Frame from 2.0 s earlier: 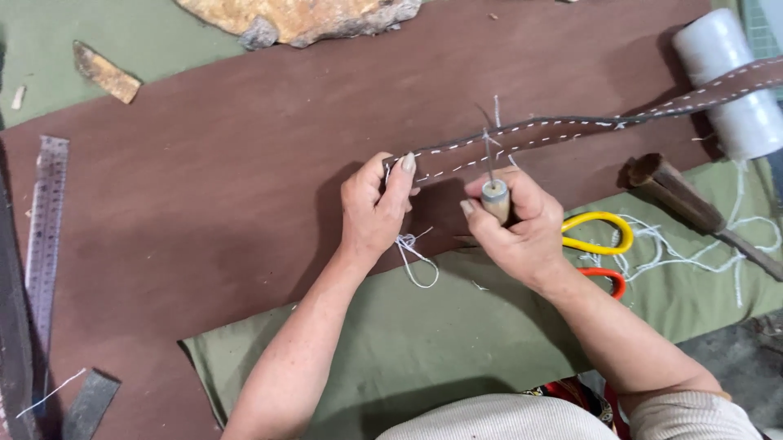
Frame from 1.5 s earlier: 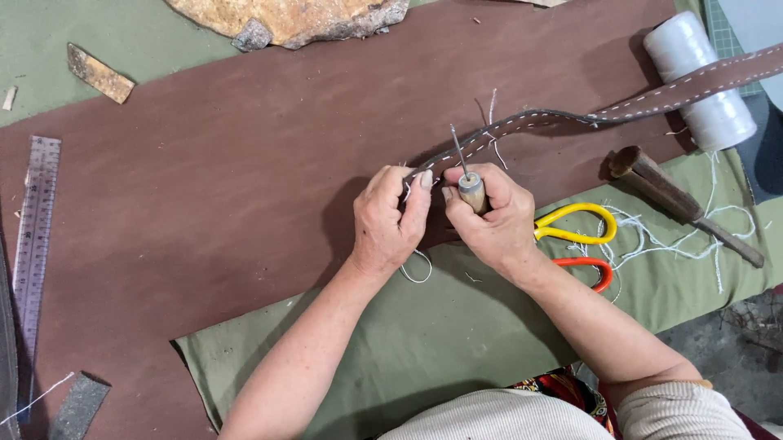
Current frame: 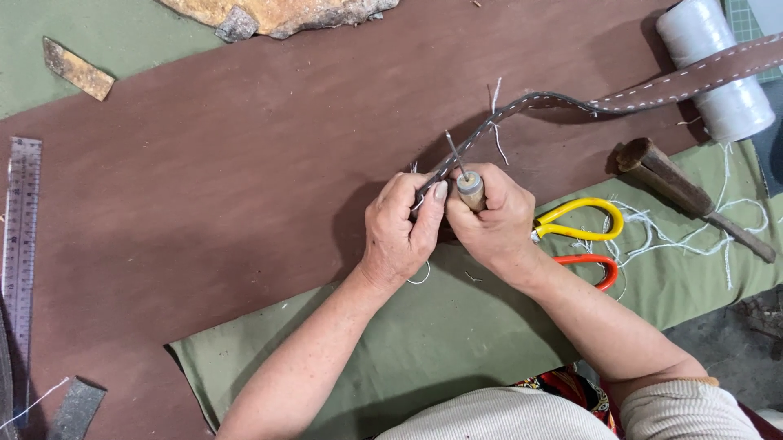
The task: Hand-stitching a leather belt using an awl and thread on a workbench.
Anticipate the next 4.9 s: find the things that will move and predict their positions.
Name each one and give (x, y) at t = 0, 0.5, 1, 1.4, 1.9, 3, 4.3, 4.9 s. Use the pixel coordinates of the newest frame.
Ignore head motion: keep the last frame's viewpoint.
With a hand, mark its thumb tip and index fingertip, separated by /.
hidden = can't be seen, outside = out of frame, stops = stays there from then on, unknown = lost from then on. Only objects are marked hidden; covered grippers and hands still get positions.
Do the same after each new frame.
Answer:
brown leather belt with white stitching: (558, 101) (555, 104) (556, 101) (558, 101) (554, 101) (552, 102) (549, 114) (559, 120)
awl with wooden handle: (469, 181) (482, 177) (477, 183) (488, 171) (489, 180) (476, 192) (505, 199) (487, 216)
left hand: (440, 181)/(437, 191) (423, 173)/(437, 197) (427, 174)/(429, 177) (430, 181)/(435, 187) (426, 176)/(428, 187) (425, 175)/(425, 186) (422, 169)/(425, 186) (433, 177)/(434, 199)
right hand: (461, 185)/(457, 178) (464, 189)/(458, 183) (458, 193)/(452, 183) (465, 185)/(462, 183) (460, 178)/(463, 170) (454, 179)/(463, 183) (493, 207)/(488, 182) (490, 217)/(468, 198)

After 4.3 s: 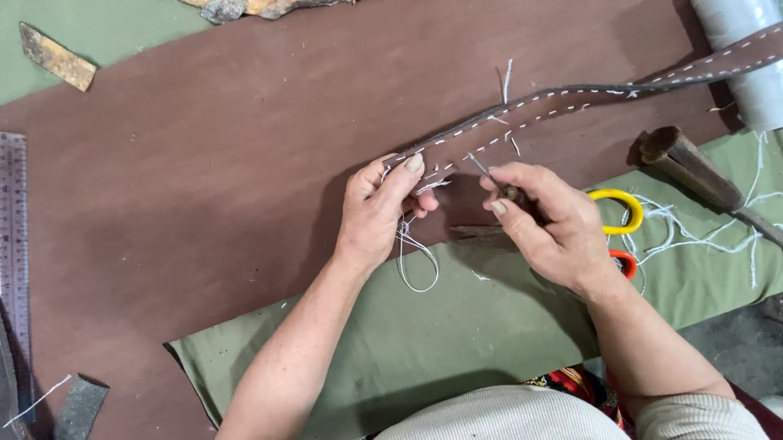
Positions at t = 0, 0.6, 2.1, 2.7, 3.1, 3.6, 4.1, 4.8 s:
brown leather belt with white stitching: (563, 100) (573, 107) (563, 88) (559, 85) (559, 83) (562, 78) (560, 79) (561, 88)
awl with wooden handle: (511, 194) (491, 212) (485, 231) stops
left hand: (422, 161)/(425, 179) (433, 171)/(434, 194) (431, 172)/(439, 183) (435, 170)/(442, 184) (438, 169)/(442, 191) (440, 173)/(444, 179) (434, 171)/(442, 189) (434, 171)/(442, 193)
right hand: (497, 202)/(492, 176) (495, 213)/(470, 192) (484, 228)/(462, 181) (476, 224)/(455, 175) (474, 220)/(456, 173) (477, 224)/(458, 170) (471, 218)/(454, 177) (475, 218)/(461, 167)

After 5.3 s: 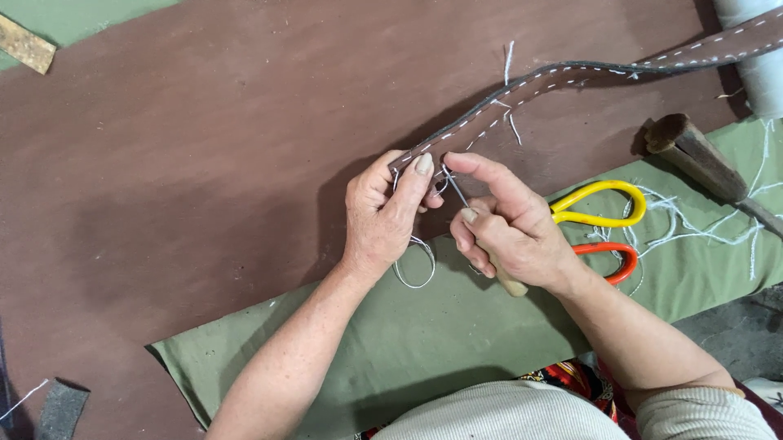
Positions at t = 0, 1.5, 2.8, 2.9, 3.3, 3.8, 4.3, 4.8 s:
right hand: (470, 216)/(450, 160) (470, 213)/(451, 166) (462, 215)/(440, 168) (463, 213)/(446, 167) (470, 213)/(459, 170) (477, 210)/(465, 160) (466, 215)/(451, 165) (464, 210)/(450, 205)

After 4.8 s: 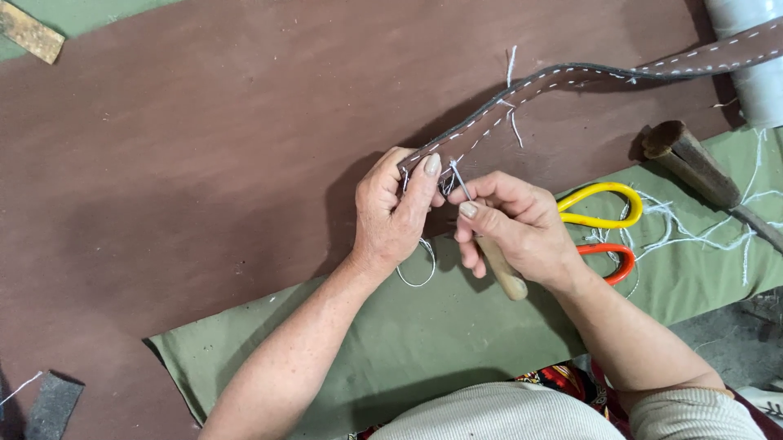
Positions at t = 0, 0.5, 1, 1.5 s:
awl with wooden handle: (483, 233) (492, 235) (525, 200) (501, 197)
left hand: (431, 156)/(439, 178) (435, 160)/(440, 180) (437, 162)/(440, 177) (450, 174)/(446, 182)
right hand: (466, 209)/(452, 205) (472, 206)/(454, 212) (499, 186)/(495, 165) (481, 180)/(478, 171)

